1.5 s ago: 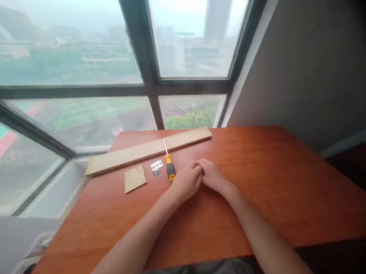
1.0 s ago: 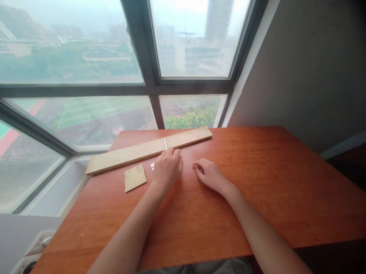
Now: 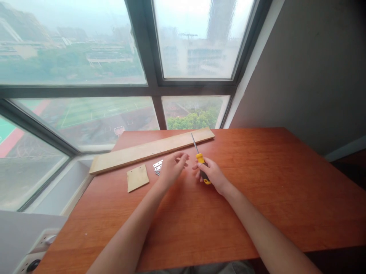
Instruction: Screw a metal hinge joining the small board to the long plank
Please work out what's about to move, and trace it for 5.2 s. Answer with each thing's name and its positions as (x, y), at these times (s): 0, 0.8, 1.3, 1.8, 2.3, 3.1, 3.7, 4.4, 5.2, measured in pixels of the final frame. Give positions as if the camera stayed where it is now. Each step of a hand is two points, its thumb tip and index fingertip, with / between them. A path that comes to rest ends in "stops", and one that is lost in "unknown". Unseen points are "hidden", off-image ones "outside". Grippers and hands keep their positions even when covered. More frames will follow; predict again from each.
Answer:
yellow and black screwdriver: (201, 160) (205, 157) (211, 153) (217, 151) (213, 152) (212, 154) (211, 154) (208, 158) (208, 157)
long wooden plank: (156, 149) (157, 149) (181, 151) (201, 160) (190, 155) stops
small square wooden board: (138, 178) (138, 178) (165, 181) (180, 192) (180, 192) (180, 192) (180, 192) (189, 186) (180, 175)
metal hinge: (158, 165) (158, 165) (176, 166) (194, 177) (193, 177) (203, 173) (201, 170) stops
left hand: (188, 155)/(189, 157) (140, 154)/(138, 147) (165, 156)/(162, 147) (182, 165)/(180, 154) (169, 158)/(165, 149) (203, 186)/(206, 185) (177, 160)/(176, 153) (191, 178)/(193, 177) (204, 186)/(212, 180)
right hand: (197, 162)/(195, 162) (201, 158)/(199, 158) (207, 156)/(206, 155) (213, 154)/(212, 152) (210, 156)/(209, 154) (208, 158)/(208, 156) (208, 158)/(208, 157) (203, 162)/(204, 163) (204, 161)/(205, 161)

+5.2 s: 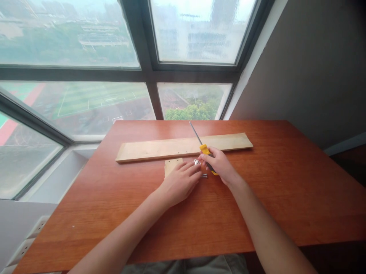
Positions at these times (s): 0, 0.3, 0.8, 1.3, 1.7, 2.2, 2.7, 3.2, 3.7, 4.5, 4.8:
yellow and black screwdriver: (204, 150) (205, 150) (205, 150) (206, 150) (203, 150) (195, 161) (195, 162) (196, 164) (200, 154) (195, 155) (195, 155)
long wooden plank: (185, 147) (185, 147) (185, 147) (185, 147) (188, 149) (193, 151) stops
metal hinge: (197, 162) (197, 162) (197, 162) (197, 162) (197, 162) (189, 167) (190, 167) (191, 168) (182, 160) (179, 159) (179, 158)
silver screw: (204, 177) (207, 185) (190, 193) stops
silver screw: (204, 174) (208, 183) (196, 195) stops
left hand: (199, 181)/(207, 174) (200, 184)/(205, 179) (186, 166)/(191, 160) (175, 156)/(174, 143) (181, 159)/(179, 145) (183, 163)/(181, 147) (180, 164)/(179, 147) (180, 165)/(178, 147) (181, 155)/(182, 152) (183, 159)/(184, 159) (183, 159)/(184, 159)
right hand: (200, 155)/(201, 154) (201, 155)/(201, 154) (201, 155)/(201, 154) (201, 155)/(202, 154) (200, 158)/(202, 158) (197, 168)/(196, 165) (199, 169)/(199, 167) (202, 170)/(201, 170) (198, 161)/(201, 161) (196, 160)/(194, 157) (196, 160)/(196, 158)

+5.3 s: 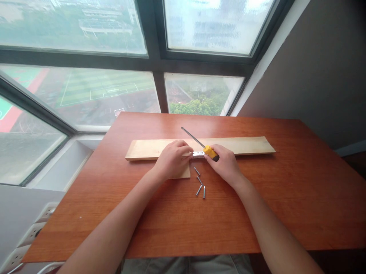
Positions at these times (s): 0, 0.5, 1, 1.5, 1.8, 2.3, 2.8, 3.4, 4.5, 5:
yellow and black screwdriver: (207, 150) (207, 150) (211, 147) (213, 146) stops
silver screw: (197, 170) (197, 170) (197, 170) (195, 163) (194, 158) (192, 151) stops
silver screw: (199, 180) (199, 180) (199, 180) (199, 180) (199, 180) (199, 180) (199, 180) (199, 180) (198, 177) (201, 161)
left hand: (192, 154)/(193, 154) (191, 155)/(192, 157) (192, 155)/(193, 155) (195, 174)/(196, 177) (197, 173)/(200, 174) (190, 150)/(194, 149) (192, 151)/(195, 150) (193, 175)/(196, 176) (196, 174)/(192, 178) (199, 164)/(202, 165)

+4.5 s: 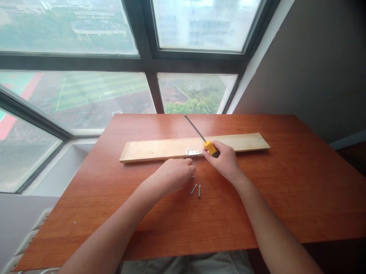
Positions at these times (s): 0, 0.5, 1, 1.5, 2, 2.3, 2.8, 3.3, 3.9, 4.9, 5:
yellow and black screwdriver: (208, 145) (207, 145) (205, 147) (204, 147) (205, 144) (199, 144) (209, 140) (205, 122) (195, 114) (194, 117) (194, 117)
silver screw: (193, 177) (195, 160) (194, 154) (193, 154) (201, 151) (197, 152) stops
left hand: (190, 174)/(187, 178) (193, 163)/(195, 164) (194, 156)/(196, 154) (192, 156)/(195, 145) (173, 145)/(176, 135) (173, 148)/(173, 139) (173, 149)/(174, 143) (177, 151)/(175, 143) (183, 157)/(180, 141) stops
right hand: (205, 151)/(206, 151) (203, 153)/(203, 153) (196, 157)/(200, 155) (195, 157)/(198, 155) (202, 150)/(202, 149) (200, 150)/(198, 150) (205, 146)/(205, 145) (212, 118)/(215, 107) (196, 101)/(199, 89) (195, 105)/(195, 93) (196, 105)/(196, 93)

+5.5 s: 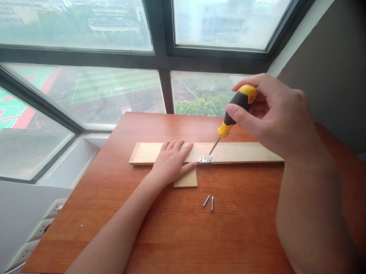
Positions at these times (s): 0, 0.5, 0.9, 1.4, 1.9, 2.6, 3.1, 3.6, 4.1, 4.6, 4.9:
yellow and black screwdriver: (228, 123) (230, 124) (222, 126) (217, 129) (214, 130) (213, 132) (213, 133) (214, 132) (214, 135) (213, 134) (216, 134)
right hand: (232, 110)/(233, 94) (233, 110)/(237, 93) (225, 112)/(227, 96) (217, 119)/(219, 97) (216, 127)/(210, 99) (217, 126)/(204, 102) (216, 126)/(206, 106) (213, 127)/(207, 103) (210, 128)/(208, 111) (211, 127)/(205, 108) (215, 124)/(206, 104)

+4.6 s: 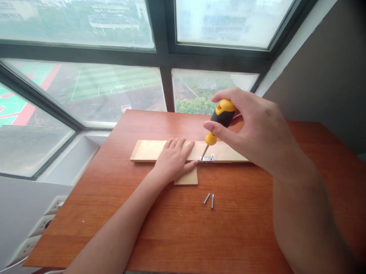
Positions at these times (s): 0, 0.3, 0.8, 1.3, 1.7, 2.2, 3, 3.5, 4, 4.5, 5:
yellow and black screwdriver: (215, 132) (218, 132) (215, 132) (215, 131) (217, 130) (215, 130) (235, 123) (234, 124) (234, 126) (231, 128) (232, 131)
right hand: (214, 124)/(208, 105) (217, 122)/(209, 101) (211, 125)/(208, 104) (213, 123)/(206, 104) (216, 121)/(210, 101) (215, 122)/(206, 99) (235, 114)/(238, 88) (233, 114)/(236, 89) (235, 115)/(236, 97) (231, 122)/(226, 97) (231, 126)/(221, 95)

